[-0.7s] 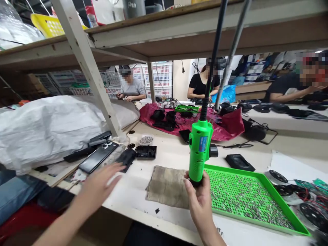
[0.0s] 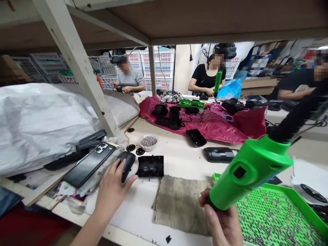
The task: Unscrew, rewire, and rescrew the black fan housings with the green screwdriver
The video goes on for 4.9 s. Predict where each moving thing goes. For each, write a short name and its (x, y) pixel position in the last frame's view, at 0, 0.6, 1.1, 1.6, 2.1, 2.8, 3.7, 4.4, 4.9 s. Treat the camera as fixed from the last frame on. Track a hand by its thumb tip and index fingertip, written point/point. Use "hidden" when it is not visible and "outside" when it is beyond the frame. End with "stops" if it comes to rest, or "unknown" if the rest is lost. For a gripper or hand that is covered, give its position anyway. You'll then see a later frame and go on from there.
green electric screwdriver: (246, 174) (250, 173) (247, 172) (247, 171) (230, 168) (240, 168) (247, 167) (246, 161) (253, 161)
black curved housing half-shell: (126, 165) (118, 169) (115, 173) (120, 176) (120, 176) (120, 176) (120, 176) (166, 196) (172, 209)
black curved housing half-shell: (150, 166) (150, 166) (150, 166) (150, 166) (201, 165) (167, 170) (159, 167) (154, 166) (154, 166)
left hand: (135, 174)/(127, 159) (105, 172)/(119, 168) (107, 176)/(118, 170) (110, 176)/(106, 163) (196, 178)/(199, 170) (161, 188)/(163, 185) (157, 179)/(155, 170) (161, 223)/(178, 197) (160, 231)/(177, 208)
right hand: (208, 206)/(210, 190) (206, 207)/(210, 190) (204, 206)/(209, 191) (202, 204)/(204, 192) (209, 203)/(210, 190) (211, 203)/(214, 190) (210, 203)/(213, 188) (212, 201)/(215, 190) (237, 190)/(233, 168)

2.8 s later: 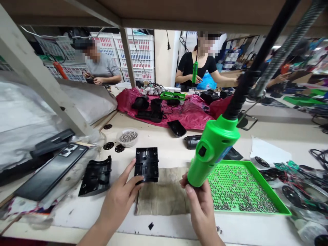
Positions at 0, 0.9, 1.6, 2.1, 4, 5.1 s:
green electric screwdriver: (211, 152) (215, 150) (214, 144) (217, 144) (202, 155) (295, 200)
black curved housing half-shell: (96, 176) (96, 176) (146, 189) (154, 199) (169, 207) (169, 196)
black curved housing half-shell: (147, 164) (139, 162) (135, 162) stops
left hand: (141, 182)/(143, 179) (137, 175)/(135, 166) (140, 216)/(156, 188) (141, 223)/(158, 198) (164, 208)/(166, 193) (168, 193)/(166, 185)
right hand: (187, 187)/(190, 175) (186, 187)/(189, 173) (187, 185)/(191, 174) (203, 172)/(203, 153) (238, 154)/(178, 146) unknown

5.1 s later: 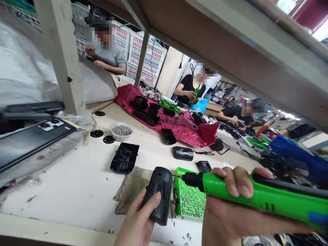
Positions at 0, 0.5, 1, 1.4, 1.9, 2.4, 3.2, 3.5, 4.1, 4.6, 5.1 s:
green electric screwdriver: (261, 195) (249, 194) (272, 195) (261, 213) (252, 208) (233, 199) (235, 202) (233, 203) (239, 191) (252, 208) (240, 205)
black curved housing half-shell: (158, 195) (162, 193) (176, 190) (153, 186) (144, 189) (144, 189) (143, 188) (143, 188) (146, 197) (151, 196) (152, 197)
left hand: (159, 191)/(155, 185) (167, 198)/(160, 186) (172, 208)/(169, 184) (154, 196)/(158, 185) (135, 202)/(150, 193) (136, 201)/(150, 196) (137, 200)/(150, 196) (137, 199)/(150, 196) (146, 216)/(154, 202) (156, 205)/(151, 173) (156, 205)/(151, 173)
right hand: outside/(262, 173) (309, 225)/(245, 178) (323, 201)/(279, 182) outside/(262, 194) (300, 241)/(224, 188) (257, 217)/(197, 180) (258, 224)/(197, 182) (257, 224)/(195, 182) (235, 208)/(209, 168) (240, 226)/(218, 186) (226, 224)/(209, 184)

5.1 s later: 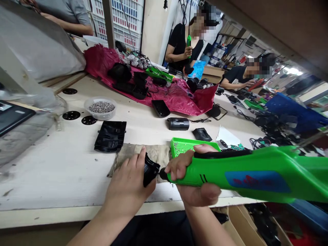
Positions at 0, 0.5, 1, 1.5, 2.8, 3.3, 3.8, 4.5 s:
green electric screwdriver: (243, 172) (243, 177) (242, 177) (235, 181) hidden hidden (244, 176) (194, 135)
black curved housing half-shell: (148, 169) (148, 169) (149, 170) (152, 171) hidden (142, 172) (142, 172) (119, 169)
right hand: (223, 197)/(202, 152) (222, 198)/(202, 152) (228, 198)/(201, 151) (212, 194)/(199, 154) unknown

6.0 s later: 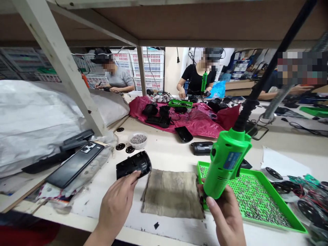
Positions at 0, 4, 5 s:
green electric screwdriver: (225, 164) (214, 135) (214, 135)
black curved housing half-shell: (133, 166) (117, 148) (117, 148)
black fan housing with bracket and cord: hidden (236, 204) (145, 204)
right hand: (208, 196)/(211, 182) outside/(269, 196) (173, 196)/(133, 232)

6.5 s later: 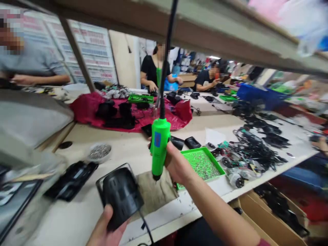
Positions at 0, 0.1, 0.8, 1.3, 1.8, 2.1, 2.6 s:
green electric screwdriver: (159, 147) (157, 149) (174, 148) (180, 146) (186, 146) (177, 149) (166, 144)
black fan housing with bracket and cord: hidden (122, 197) (125, 198) (135, 192) (142, 188) (144, 190) (146, 189)
right hand: (168, 144)/(152, 141) (163, 149)/(151, 142) (167, 156)/(162, 146) (175, 155)/(166, 145) (182, 153)/(173, 143) (164, 162)/(156, 149) (154, 162)/(150, 145)

